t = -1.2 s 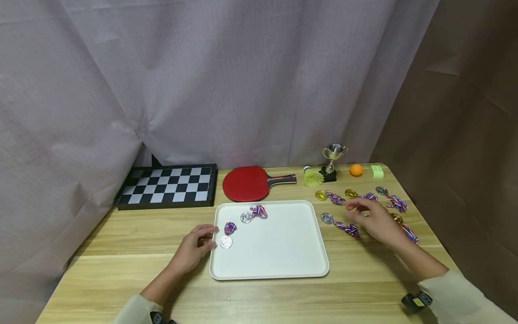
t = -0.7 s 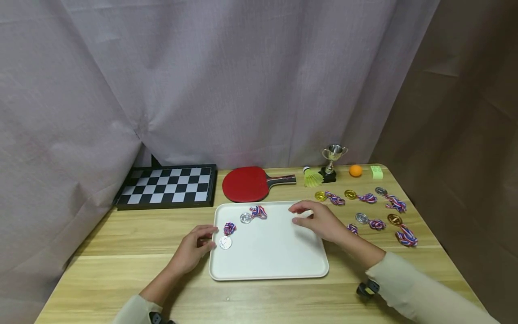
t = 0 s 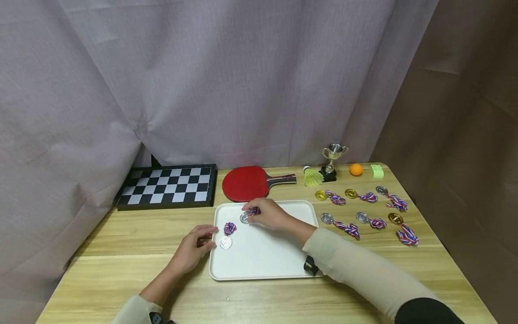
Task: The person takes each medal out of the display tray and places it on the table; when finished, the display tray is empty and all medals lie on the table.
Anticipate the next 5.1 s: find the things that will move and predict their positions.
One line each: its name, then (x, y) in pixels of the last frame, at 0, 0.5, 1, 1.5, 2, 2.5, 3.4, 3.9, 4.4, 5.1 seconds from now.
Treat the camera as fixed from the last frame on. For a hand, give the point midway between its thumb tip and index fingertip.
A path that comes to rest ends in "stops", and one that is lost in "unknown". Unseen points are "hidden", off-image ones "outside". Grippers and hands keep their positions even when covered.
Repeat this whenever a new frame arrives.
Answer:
silver medal with striped ribbon: (246, 218) (247, 218) (248, 220) (263, 225) (305, 232) (335, 242) stops
right hand: (254, 214) (253, 217) (254, 217) (270, 222) (311, 227) (340, 236) (341, 237) (326, 233) (274, 239) (234, 237)

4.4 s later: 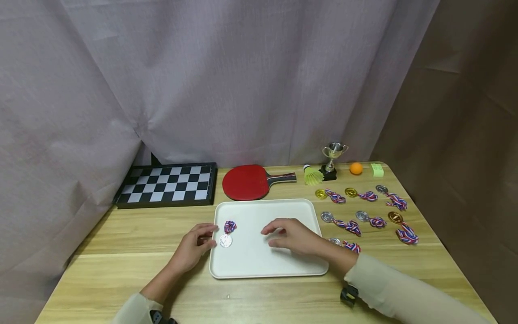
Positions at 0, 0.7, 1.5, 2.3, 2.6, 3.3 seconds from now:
silver medal with striped ribbon: (227, 239) (226, 242) (239, 241) (319, 233) (359, 236) (374, 245)
right hand: (274, 237) (235, 236) (248, 236) (327, 226) (366, 231) (380, 241)

